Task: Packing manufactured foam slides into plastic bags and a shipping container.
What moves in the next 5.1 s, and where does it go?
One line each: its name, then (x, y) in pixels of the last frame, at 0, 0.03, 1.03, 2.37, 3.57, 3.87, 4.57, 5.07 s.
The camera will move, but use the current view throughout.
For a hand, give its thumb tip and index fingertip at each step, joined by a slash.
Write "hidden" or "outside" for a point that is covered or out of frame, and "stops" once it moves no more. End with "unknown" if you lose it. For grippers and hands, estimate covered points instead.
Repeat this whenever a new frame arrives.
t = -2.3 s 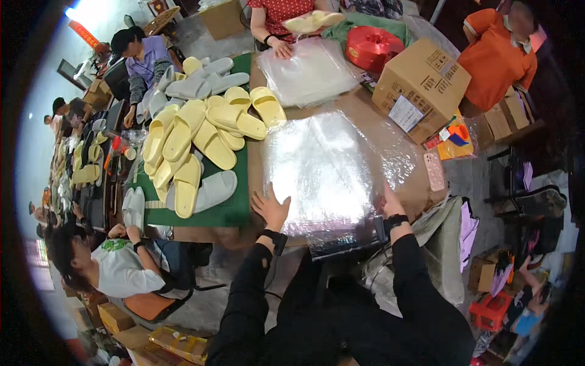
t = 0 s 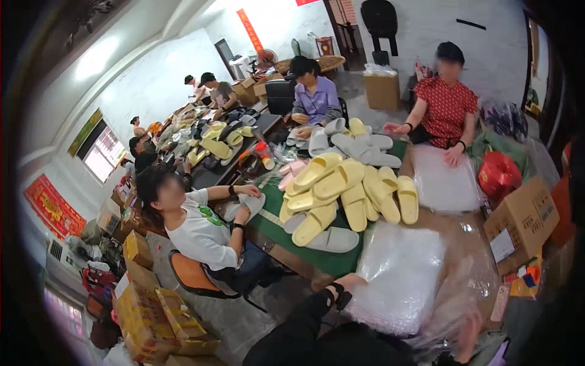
pair of yellow foam slides: (327, 176) (327, 176) (327, 176) (327, 176) (335, 176) (336, 181) (336, 190) (377, 206)
left hand: (366, 286)/(365, 285) (366, 286)/(365, 285) (379, 271)/(368, 250) (377, 299)/(380, 290) (320, 184)/(298, 181) (334, 194)/(317, 183) (347, 208)/(339, 200) (364, 229)/(360, 224)
right hand: (463, 319)/(464, 313) (471, 317)/(472, 309) (430, 321)/(430, 319) (384, 299)/(386, 292) (382, 311)/(390, 304) (381, 315)/(391, 307) (383, 308)/(392, 298) (385, 313)/(388, 301)

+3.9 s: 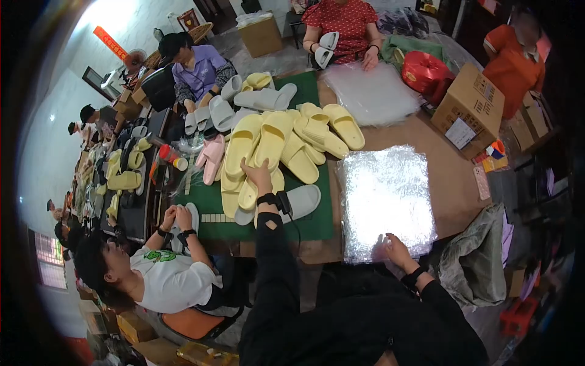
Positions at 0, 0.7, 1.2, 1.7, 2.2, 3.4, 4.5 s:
pair of yellow foam slides: (259, 144) (266, 152) (315, 147) (399, 179) (386, 195) (399, 206) (433, 209)
left hand: (267, 159)/(243, 157) (288, 166)/(275, 162) (316, 177)/(309, 175) (389, 208)/(382, 197) (385, 224)/(383, 218) (375, 251)/(379, 237) (358, 217)/(354, 215)
right hand: (384, 246)/(388, 235) (382, 239)/(384, 226) (384, 242)/(380, 229) (389, 226)/(388, 212) (401, 208)/(400, 198) (416, 189)/(413, 181) (437, 222)/(438, 212)

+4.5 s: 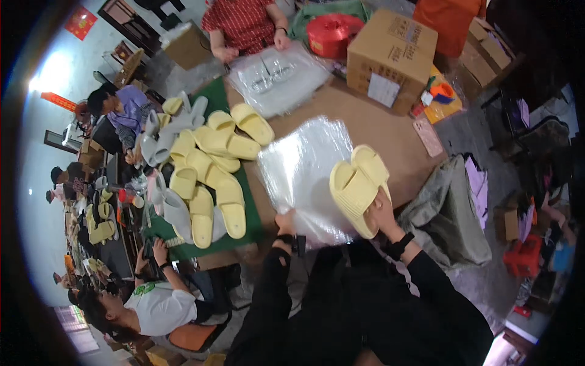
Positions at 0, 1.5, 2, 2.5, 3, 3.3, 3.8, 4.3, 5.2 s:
pair of yellow foam slides: (360, 188) (333, 181) (329, 170) (336, 166) (377, 190) (359, 188) (332, 183) (335, 178) (361, 212)
left hand: (294, 209)/(290, 207) (348, 324)/(345, 316) (343, 326)/(345, 320) (321, 219)/(320, 204) (334, 222)/(335, 202) (321, 224)/(333, 214) (325, 282)/(330, 264) (307, 269)/(310, 272) (329, 217)/(325, 202)
right hand: (368, 201)/(366, 190) (342, 182)/(340, 181) (336, 172)/(333, 169) (346, 163)/(338, 160) (387, 190)/(378, 184) (370, 196)/(363, 187) (340, 184)/(340, 183) (342, 177)/(340, 175) (376, 215)/(364, 206)

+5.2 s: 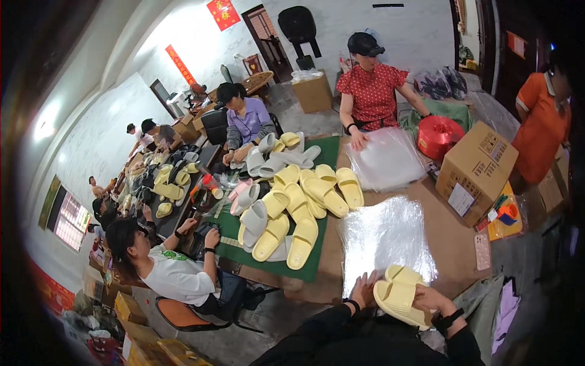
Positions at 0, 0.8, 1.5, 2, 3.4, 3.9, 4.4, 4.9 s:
pair of yellow foam slides: (404, 295) (407, 300) (398, 305) (396, 306) (423, 286) (413, 277) (409, 253) (439, 257)
clear plastic bag: hidden hidden hidden hidden (403, 258) (411, 252) (413, 257) (439, 266)
left hand: (375, 291)/(379, 278) (368, 272)/(373, 254) (372, 270)/(371, 263) (363, 269)/(371, 260) (395, 271)/(402, 261) (405, 284)/(419, 271) (433, 310)/(441, 305) (389, 265)/(386, 247)
right hand: (414, 301)/(409, 291) (417, 304)/(413, 299) (406, 311)/(401, 306) (401, 310)/(396, 305) (414, 295)/(417, 297) (411, 288)/(413, 285) (401, 264)/(406, 253) (430, 267)/(435, 260)

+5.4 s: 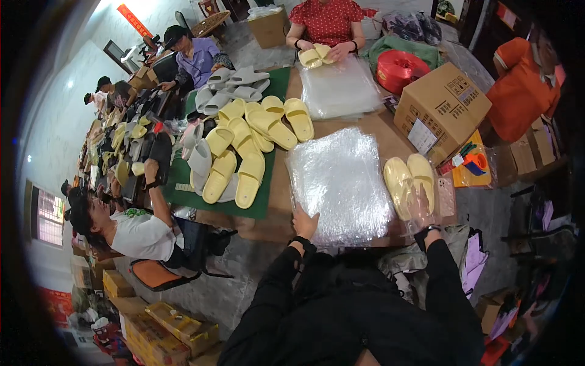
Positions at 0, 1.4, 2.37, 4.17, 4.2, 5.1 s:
stack of clear plastic bags: (340, 186) (319, 185) stops
pair of yellow foam slides: (248, 162) (248, 162) (265, 152) (343, 186) (344, 186) (349, 196)
left hand: (319, 214)/(298, 204) (274, 194)/(254, 190) (282, 173)/(282, 176) (344, 209)/(343, 192) (344, 210)/(344, 194) (320, 236)/(324, 232)
right hand: (409, 202)/(414, 190) (336, 237)/(331, 222) (337, 242)/(336, 232) (317, 243)/(315, 234) (321, 246)/(319, 236) (338, 219)/(343, 200)

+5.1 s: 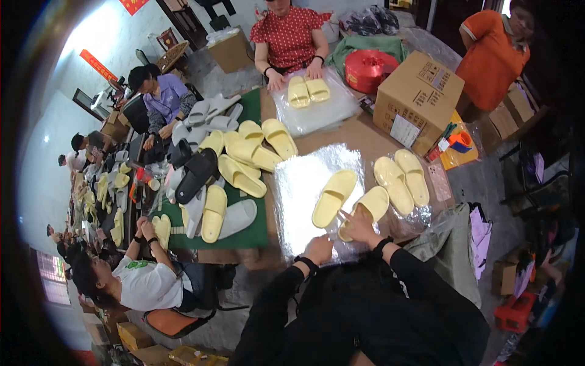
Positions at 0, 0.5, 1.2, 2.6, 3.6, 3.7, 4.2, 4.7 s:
pair of yellow foam slides: (349, 205) (351, 198) (358, 204) (361, 216) (359, 259) (357, 261) (355, 259) (354, 250)
left hand: (328, 249)/(330, 244) (323, 247)/(330, 238) (308, 234)/(306, 220) (300, 226)/(298, 215) (322, 242)/(324, 229) (323, 245)/(326, 232) (318, 231)/(317, 230) (322, 217)/(316, 216)
right hand: (342, 229)/(343, 209) (340, 205)/(350, 194) (362, 215)/(363, 203) (361, 227)/(367, 217) (370, 259)/(362, 249) (367, 261)/(358, 251) (366, 256)/(356, 249) (361, 246)/(354, 238)

